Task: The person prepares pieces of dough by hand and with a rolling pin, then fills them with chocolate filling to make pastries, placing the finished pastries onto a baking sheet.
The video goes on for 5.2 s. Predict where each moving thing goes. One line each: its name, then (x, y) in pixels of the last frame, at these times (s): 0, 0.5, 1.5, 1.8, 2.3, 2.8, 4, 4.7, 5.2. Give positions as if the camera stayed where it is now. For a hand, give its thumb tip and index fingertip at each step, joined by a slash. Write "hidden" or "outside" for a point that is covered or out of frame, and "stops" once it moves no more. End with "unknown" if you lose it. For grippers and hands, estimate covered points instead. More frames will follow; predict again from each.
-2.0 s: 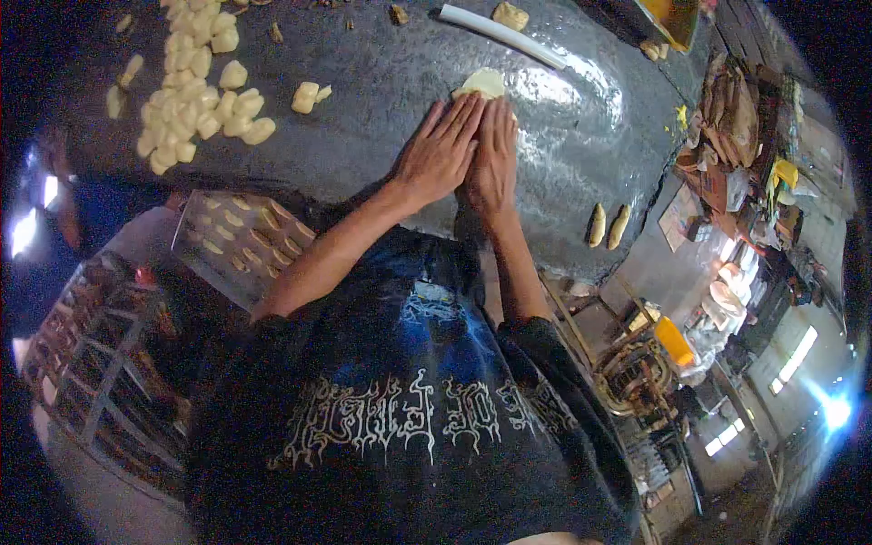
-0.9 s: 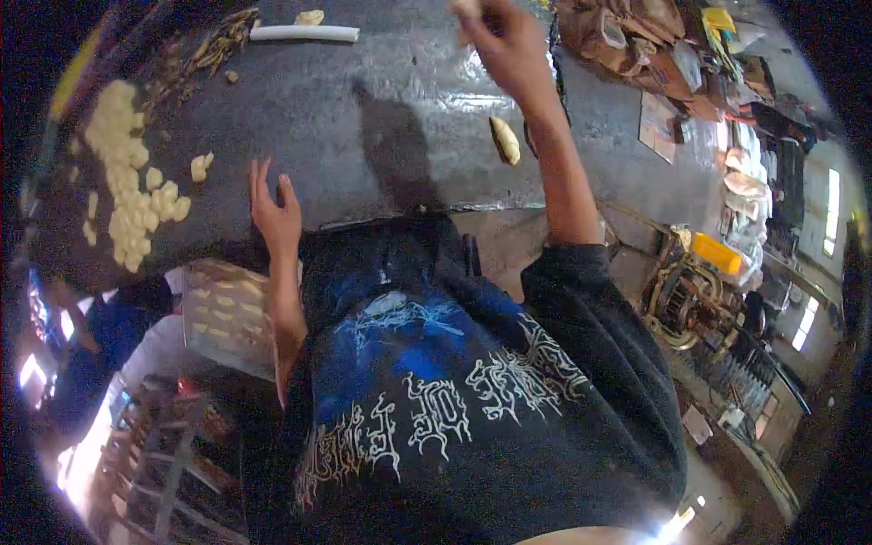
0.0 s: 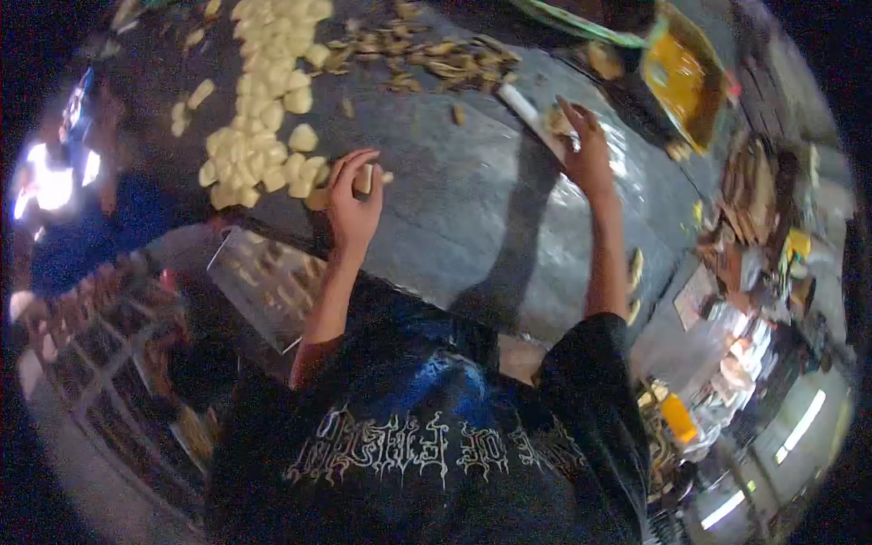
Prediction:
pale dough piece: (557, 121) (628, 158) (550, 401) (545, 345) outside outside (642, 313) (340, 143) (288, 96)
left hand: (378, 169)/(374, 152) (373, 171)/(353, 137) (566, 453)/(562, 439) (561, 369)/(574, 359) (418, 98)/(414, 67) (408, 70)/(410, 58) (607, 292)/(620, 269) (316, 153)/(338, 127) (260, 95)/(275, 78)
right hand: (562, 130)/(561, 100) (609, 166)/(612, 158) (546, 407)/(525, 378) (601, 350)/(557, 318) outside outside (643, 410)/(665, 380) (441, 164)/(427, 146) (456, 72)/(453, 57)

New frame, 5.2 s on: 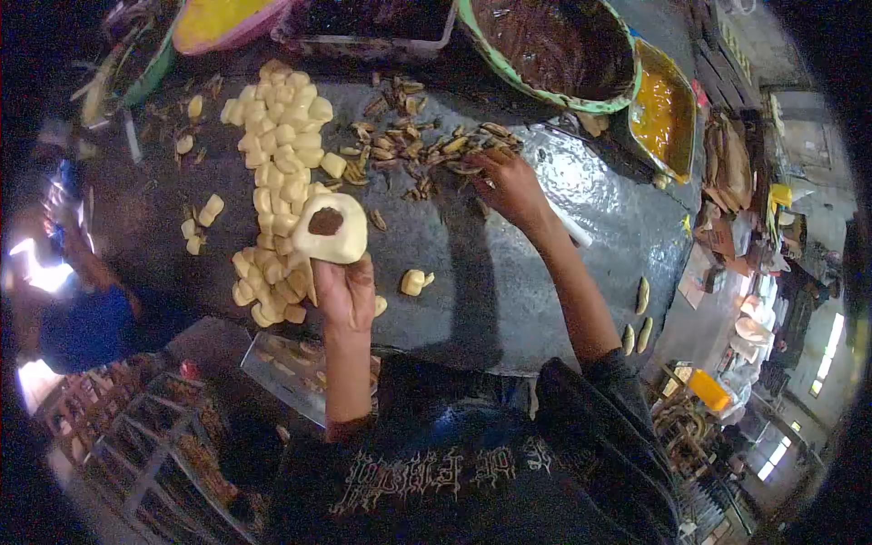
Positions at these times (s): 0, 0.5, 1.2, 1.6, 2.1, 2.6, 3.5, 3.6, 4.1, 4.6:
pale dough piece: (331, 228) (296, 256) (413, 365) (424, 392) (327, 295) (450, 206) (670, 444) (673, 453) (639, 410) (528, 309)
brown fruit slice: hidden hidden hidden hidden (434, 181) (475, 223) (678, 449) (676, 460) hidden hidden
left hand: (312, 238)/(316, 212) (279, 276)/(289, 237) (392, 390)/(407, 364) (413, 415)/(419, 395) (306, 316)/(315, 286) (427, 221)/(455, 174) (659, 448)/(680, 401) (661, 458)/(679, 410) (649, 425)/(651, 401) (523, 309)/(522, 298)
right hand: (479, 176)/(473, 161) (439, 194)/(425, 176) (450, 210)/(455, 195) (473, 221)/(482, 213) (437, 183)/(433, 168) (501, 226)/(514, 196) (674, 469)/(690, 479) (679, 477)/(697, 485) (655, 417)/(666, 416) (539, 309)/(546, 293)

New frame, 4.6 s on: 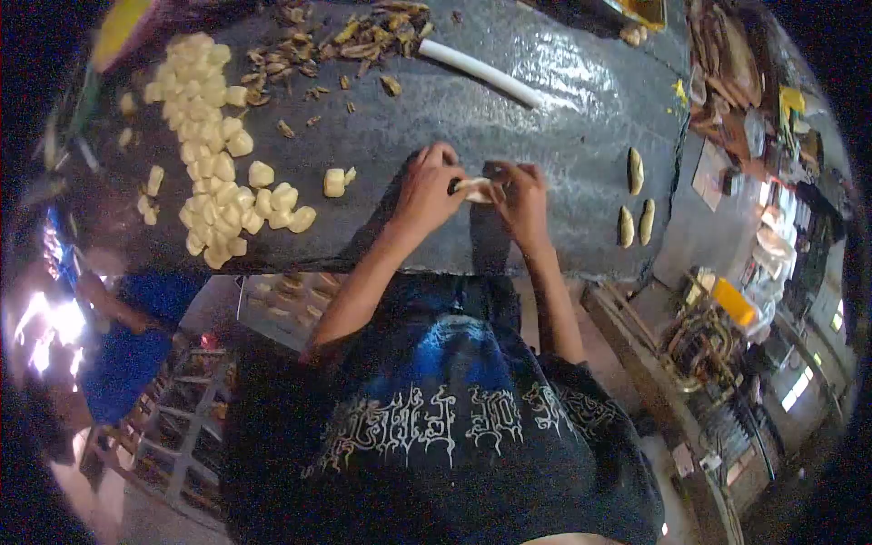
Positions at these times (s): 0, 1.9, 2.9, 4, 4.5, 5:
pale dough piece: (476, 189) (470, 179) (479, 125) (655, 177) stops
white rolling pin: (480, 71) (486, 121) hidden hidden (526, 13) (526, 13)
left hand: (467, 190)/(465, 176) (460, 55)/(442, 11) (463, 109)/(441, 72) (396, 245)/(370, 233) (305, 218)/(299, 208) (350, 194)/(332, 181)
right hand: (488, 187)/(493, 166) (518, 86)/(555, 50) (470, 127)/(496, 83) (682, 201)/(697, 199) (357, 188)/(329, 185) (348, 206)/(344, 189)

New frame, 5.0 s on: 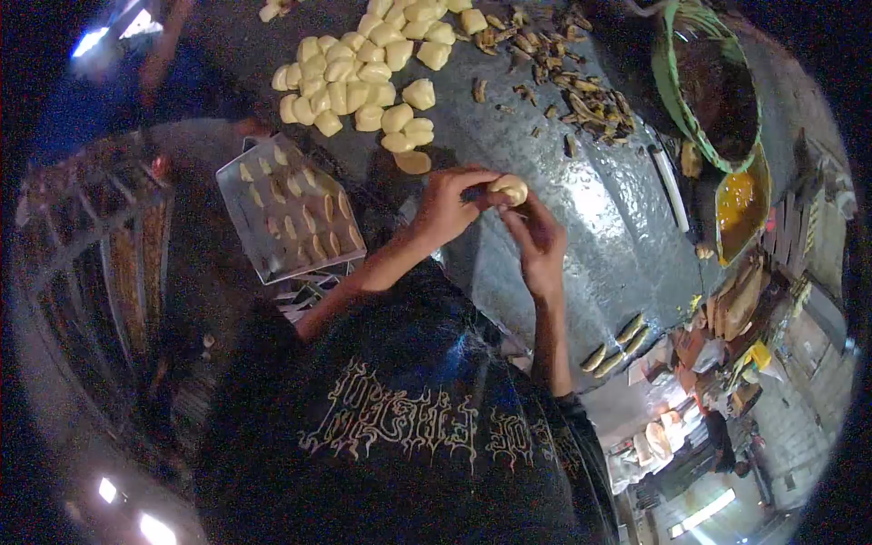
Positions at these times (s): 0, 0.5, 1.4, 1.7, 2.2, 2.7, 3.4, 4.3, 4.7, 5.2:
pale dough piece: (508, 191) (568, 334) (725, 303) (712, 95) (710, 93) (631, 190) (504, 292) (546, 62) (670, 178) (630, 500)
brown fruit slice: hidden hidden hidden hidden hidden hidden hidden (633, 57) (706, 196) (632, 473)
left hand: (502, 199)/(498, 176) (596, 404)/(606, 373) (610, 298)/(655, 232) (547, 130)/(555, 103) (553, 105)/(560, 96) (601, 184)/(602, 182) (480, 306)/(497, 272) (518, 72)/(523, 45) (650, 179)/(656, 143) (593, 492)/(643, 446)
right hand: (507, 212)/(509, 195) (570, 354)/(586, 325) (743, 326)/(725, 274) (712, 91)/(709, 95) (723, 81)/(703, 78) (653, 250)/(619, 195) (586, 323)/(595, 299) (635, 70)/(635, 66) (694, 247)/(724, 230) (617, 474)/(634, 486)

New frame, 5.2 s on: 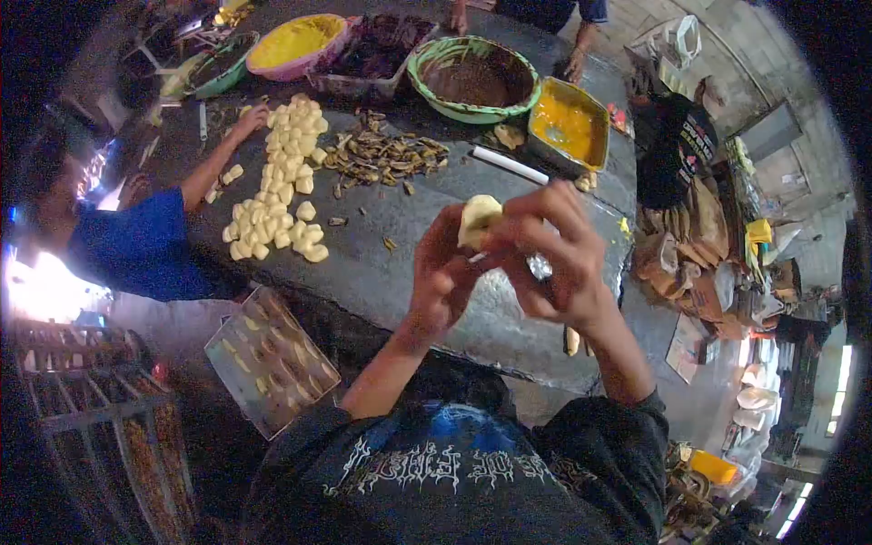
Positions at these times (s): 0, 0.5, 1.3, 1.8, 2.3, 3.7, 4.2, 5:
pale dough piece: (480, 223) (499, 256) (466, 249) (465, 259) hidden (467, 243) (471, 229) (536, 229)
white rolling pin: (511, 165) (511, 165) (511, 165) (505, 162) (465, 262) (489, 151) stops
left hand: (455, 268)/(468, 206) (495, 259)/(490, 252) (458, 250)/(458, 233) (424, 242)/(422, 235) (461, 262)/(460, 234) (457, 249)/(451, 224) (467, 224)/(455, 196) (409, 260)/(400, 238)
right hand: (505, 265)/(491, 227) (513, 259)/(515, 251) (476, 260)/(492, 265) (518, 179)/(517, 159) (485, 279)/(476, 256) (483, 248)/(487, 232) (473, 223)/(496, 203) (546, 222)/(549, 227)

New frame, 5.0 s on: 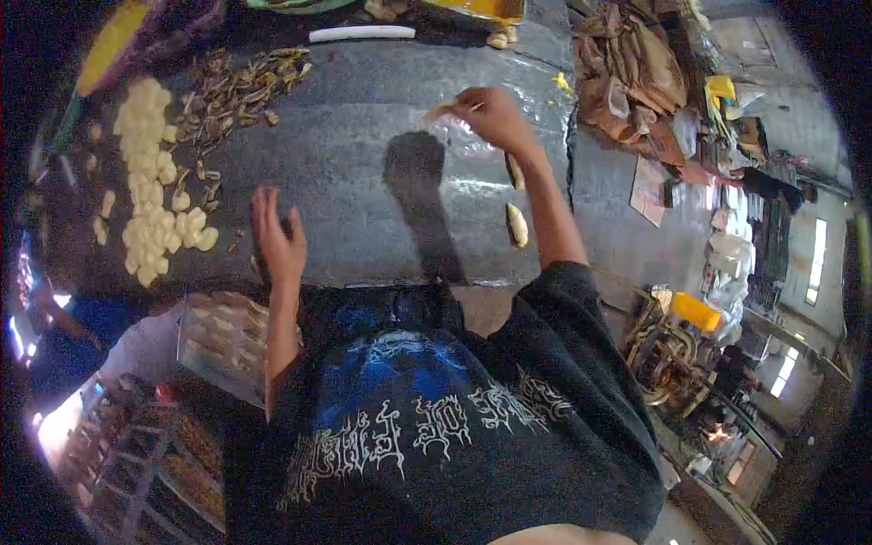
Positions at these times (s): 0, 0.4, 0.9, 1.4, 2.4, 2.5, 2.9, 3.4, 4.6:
pale dough piece: (441, 112) (528, 128) stops
left hand: (293, 208)/(275, 188) (266, 289)/(245, 281) (231, 297)/(221, 292) (168, 284)/(166, 276) (207, 182)/(207, 165) (195, 152)/(194, 138) (175, 187)/(165, 174) (179, 121)/(179, 115) (168, 146)/(168, 141)
right hand: (448, 106)/(457, 109) (544, 143)/(561, 136) (334, 260)/(317, 242) (258, 220)/(235, 208) (237, 117)/(242, 112) (226, 92)/(229, 88) (326, 174)/(336, 164) (235, 115)/(239, 93) (209, 106)/(220, 105)

